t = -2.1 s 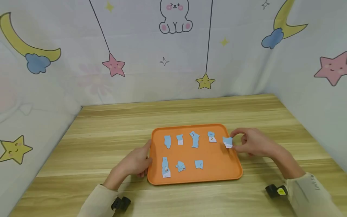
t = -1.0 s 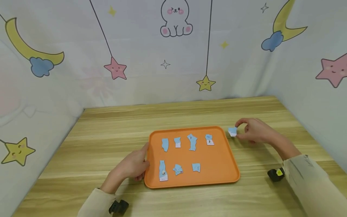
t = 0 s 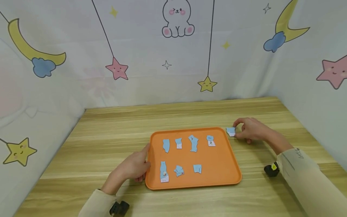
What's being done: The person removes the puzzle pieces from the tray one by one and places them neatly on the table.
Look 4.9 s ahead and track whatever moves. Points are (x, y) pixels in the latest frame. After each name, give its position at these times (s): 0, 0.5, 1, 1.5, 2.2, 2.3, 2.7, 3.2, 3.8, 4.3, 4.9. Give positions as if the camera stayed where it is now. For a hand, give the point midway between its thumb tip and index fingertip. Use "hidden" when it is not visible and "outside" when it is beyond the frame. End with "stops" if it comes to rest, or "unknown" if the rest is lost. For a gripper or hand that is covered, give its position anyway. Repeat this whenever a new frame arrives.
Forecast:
right hand: (230, 132) (230, 132) (229, 129) (222, 131) (205, 151) (204, 154) (199, 163) (197, 165) (196, 166) (196, 166) (198, 162)

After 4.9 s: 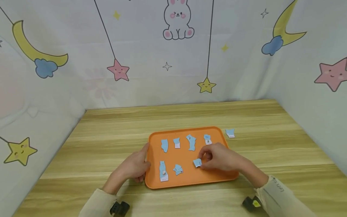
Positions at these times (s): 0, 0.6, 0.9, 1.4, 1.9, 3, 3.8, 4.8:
small squarish light blue puzzle piece: (197, 163) (202, 155) (204, 152) (210, 146) (216, 141) (226, 136) (231, 134) (238, 133)
right hand: (198, 162) (202, 155) (204, 153) (209, 147) (215, 142) (224, 137) (229, 135) (236, 134)

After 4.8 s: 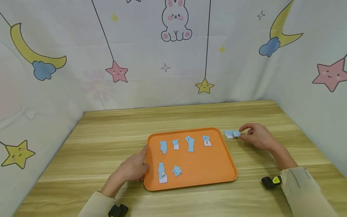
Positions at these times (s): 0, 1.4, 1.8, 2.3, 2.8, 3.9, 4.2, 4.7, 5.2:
right hand: (234, 134) (238, 133) (238, 133) (236, 130) (229, 129) (211, 138) (209, 140) (203, 144) (200, 148)

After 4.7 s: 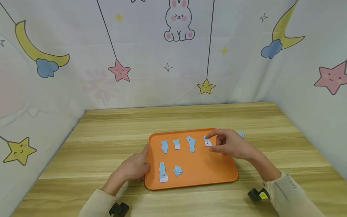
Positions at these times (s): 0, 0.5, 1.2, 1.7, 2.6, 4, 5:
star-shaped light blue puzzle piece: (177, 171) (177, 171) (177, 171) (177, 171) (177, 171) (178, 170) (185, 159)
right hand: (205, 144) (202, 148) (194, 152) (185, 157) (178, 168) (176, 169) (183, 157)

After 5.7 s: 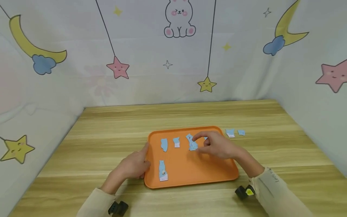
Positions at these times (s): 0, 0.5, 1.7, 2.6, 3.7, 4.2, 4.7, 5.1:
star-shaped light blue puzzle piece: (194, 145) (209, 138) (228, 133) (243, 129) (252, 130) stops
right hand: (191, 146) (206, 139) (225, 133) (239, 129) (247, 129) stops

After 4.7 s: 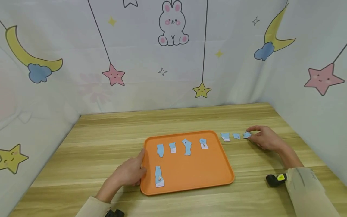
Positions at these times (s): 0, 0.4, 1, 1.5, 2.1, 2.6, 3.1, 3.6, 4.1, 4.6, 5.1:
right hand: (242, 135) (242, 134) (241, 127) (235, 125) (221, 129) (206, 138) (191, 145) (177, 153) (169, 158) (163, 164) (159, 172)

